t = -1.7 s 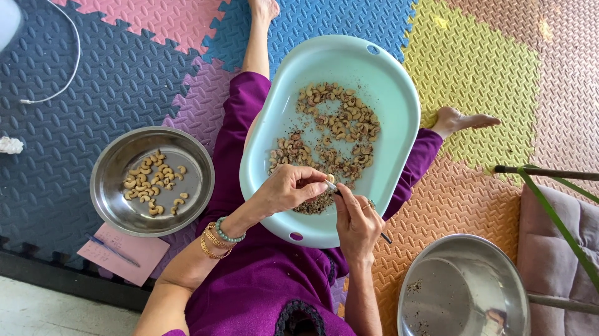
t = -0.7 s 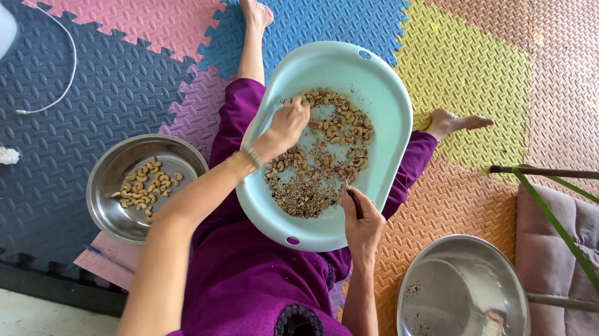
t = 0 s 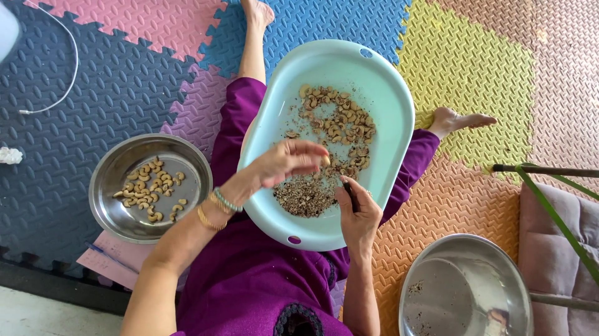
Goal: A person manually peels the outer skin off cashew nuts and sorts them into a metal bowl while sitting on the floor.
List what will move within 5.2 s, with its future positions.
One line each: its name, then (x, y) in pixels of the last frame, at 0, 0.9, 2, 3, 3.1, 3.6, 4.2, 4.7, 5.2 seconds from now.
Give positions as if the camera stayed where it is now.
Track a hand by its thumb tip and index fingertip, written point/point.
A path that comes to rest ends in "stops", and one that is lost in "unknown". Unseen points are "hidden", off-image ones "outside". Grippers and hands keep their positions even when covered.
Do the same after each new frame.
small peeling knife: (348, 189) (336, 194) (346, 186) (334, 196) stops
cashew nut: (326, 161) (329, 178) (328, 174) (326, 180) (326, 181) (325, 183) (324, 186) (322, 187) (327, 184)
left hand: (317, 157)/(325, 152) (325, 189)/(328, 173) (323, 178)/(326, 166) (321, 192)/(326, 176) (321, 193)/(327, 177) (319, 193)/(329, 177) (318, 195)/(328, 179) (318, 196)/(325, 181) (322, 193)/(330, 178)
right hand: (339, 190)/(343, 178) (336, 198)/(333, 190) (345, 188)/(346, 179) (335, 199)/(329, 192) (334, 201)/(329, 193) (335, 202)/(329, 195) (333, 204)/(329, 199) (333, 199)/(331, 191) (336, 202)/(331, 194)

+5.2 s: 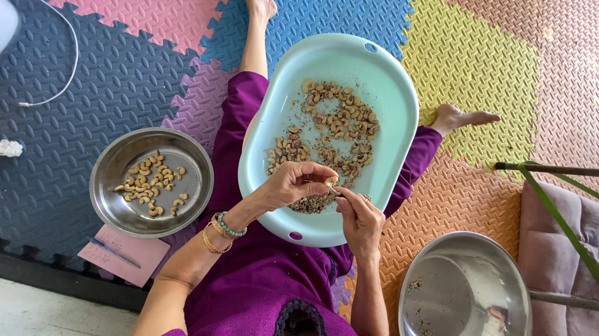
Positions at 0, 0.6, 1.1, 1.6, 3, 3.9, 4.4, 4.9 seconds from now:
small peeling knife: (338, 194) (345, 193) (345, 193) (340, 195) (351, 198) (356, 198) (352, 198) (348, 198)
cashew nut: (331, 180) (332, 180) (332, 181) (332, 179) (335, 189) (336, 189) (330, 186) (328, 192)
left hand: (327, 189)/(334, 174) (329, 192)/(334, 176) (330, 191)/(336, 177) (326, 188)/(335, 177) (328, 196)/(337, 183) (333, 199)/(338, 186) (331, 197)/(337, 180) (327, 204)/(333, 187)

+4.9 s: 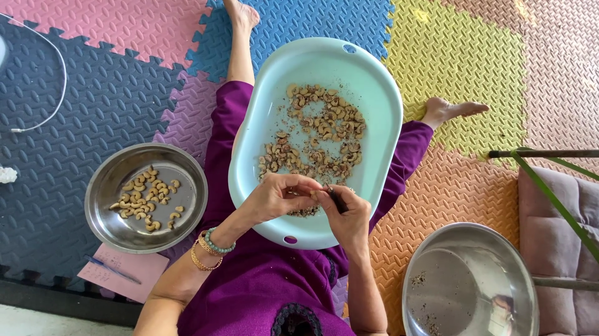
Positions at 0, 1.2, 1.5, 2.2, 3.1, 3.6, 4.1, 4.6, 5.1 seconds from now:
small peeling knife: (335, 198) (322, 202) (322, 201) (321, 197) (322, 196) (332, 191) (334, 193) (335, 197) (336, 204)
cashew nut: (314, 193) (307, 189) (307, 189) (306, 186) (310, 182) (308, 182) (309, 186) (315, 193) (311, 198)
left hand: (314, 206)/(320, 188) (306, 199)/(318, 183) (306, 198)/(318, 183) (306, 195)/(315, 183) (302, 189)/(316, 180) (303, 189)/(316, 187) (312, 197)/(313, 182) (316, 196)/(318, 188) (316, 204)/(318, 192)
right hand: (320, 193)/(321, 192) (322, 204)/(316, 194) (322, 203)/(318, 195) (321, 200)/(319, 192) (322, 200)/(319, 192) (332, 194)/(329, 184) (331, 195)/(326, 189) (320, 199)/(322, 191) (324, 204)/(324, 197)

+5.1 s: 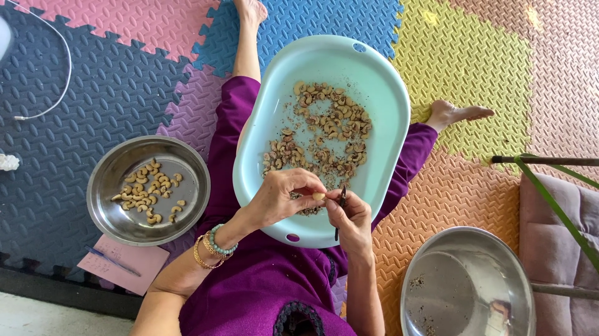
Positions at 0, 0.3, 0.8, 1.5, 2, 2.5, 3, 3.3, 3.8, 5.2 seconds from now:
small peeling knife: (342, 203) (355, 197) (365, 193) (364, 190) (340, 190) (336, 192) (335, 195) (337, 195) (334, 195) (344, 193)
cashew nut: (318, 196) (276, 196) hidden hidden hidden hidden hidden hidden hidden hidden
cashew nut: hidden hidden hidden (342, 150) (328, 172) (326, 177) (324, 181) (327, 182) (326, 181) (331, 183)
left hand: (322, 202)/(325, 191) (277, 197)/(281, 191) (308, 142)/(314, 140) (340, 154)/(348, 147) (323, 172)/(330, 166) (323, 188)/(330, 171) (320, 192)/(327, 175) (323, 192)/(329, 175) (324, 192)/(330, 176) (326, 191)/(325, 180)
right hand: (329, 202)/(329, 196) (346, 188)/(342, 182) (361, 185)/(357, 177) (358, 185)/(354, 177) (338, 195)/(334, 185) (338, 197)/(334, 186) (335, 199)/(334, 188) (335, 198)/(331, 188) (335, 197)/(335, 187) (350, 197)/(339, 183)

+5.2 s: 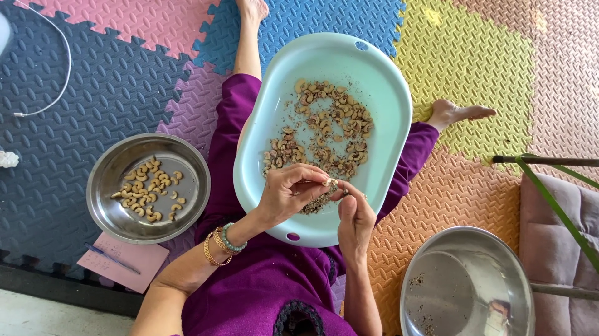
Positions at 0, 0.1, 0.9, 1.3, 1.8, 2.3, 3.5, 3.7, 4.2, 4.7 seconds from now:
small peeling knife: (344, 192) (340, 192) (336, 191) (337, 190) (336, 190) (336, 189) (336, 190) (335, 189) (362, 189) (363, 190)
cashew nut: (331, 182) (331, 181) (329, 178) (324, 177) (326, 175) (324, 174) (327, 176) (326, 176) (209, 186) (202, 186)
left hand: (326, 190)/(325, 179) (326, 189)/(326, 178) (324, 185)/(324, 184) (323, 184)/(321, 179) (321, 183)/(319, 175) (319, 182)/(317, 174) (322, 178)/(324, 176) (321, 177)/(323, 176) (204, 191)/(205, 184) (326, 133)/(332, 130)
right hand: (351, 196)/(339, 182) (338, 197)/(333, 186) (334, 195)/(331, 185) (335, 190)/(338, 178) (334, 191)/(331, 181) (335, 190)/(336, 180) (334, 190)/(335, 180) (334, 190)/(336, 180) (358, 186)/(357, 180) (359, 190)/(358, 185)

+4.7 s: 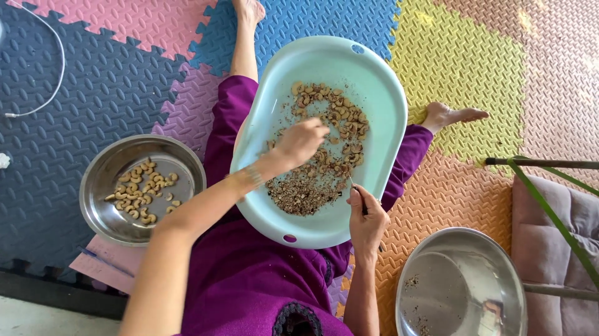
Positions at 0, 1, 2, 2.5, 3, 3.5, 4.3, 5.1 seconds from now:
small peeling knife: (358, 191) (344, 189) (332, 191) (332, 190) (338, 190) (342, 193) (333, 196) (335, 193)
cashew nut: (197, 189) (183, 189) stops
cashew nut: hidden (325, 175) (324, 176) (323, 176) (321, 174) (333, 187) (323, 185) (325, 180)
left hand: (320, 136)/(327, 132) (319, 175)/(324, 170) (314, 175)/(320, 171) (315, 174)/(321, 169) (313, 171)/(320, 166) (325, 189)/(327, 177) (316, 190)/(323, 177) (322, 189)/(324, 174)
right hand: (353, 192)/(353, 187) (340, 190)/(338, 181) (331, 192)/(329, 184) (331, 192)/(328, 184) (336, 190)/(340, 181) (330, 198)/(334, 188) (334, 202)/(329, 191) (335, 195)/(337, 184)

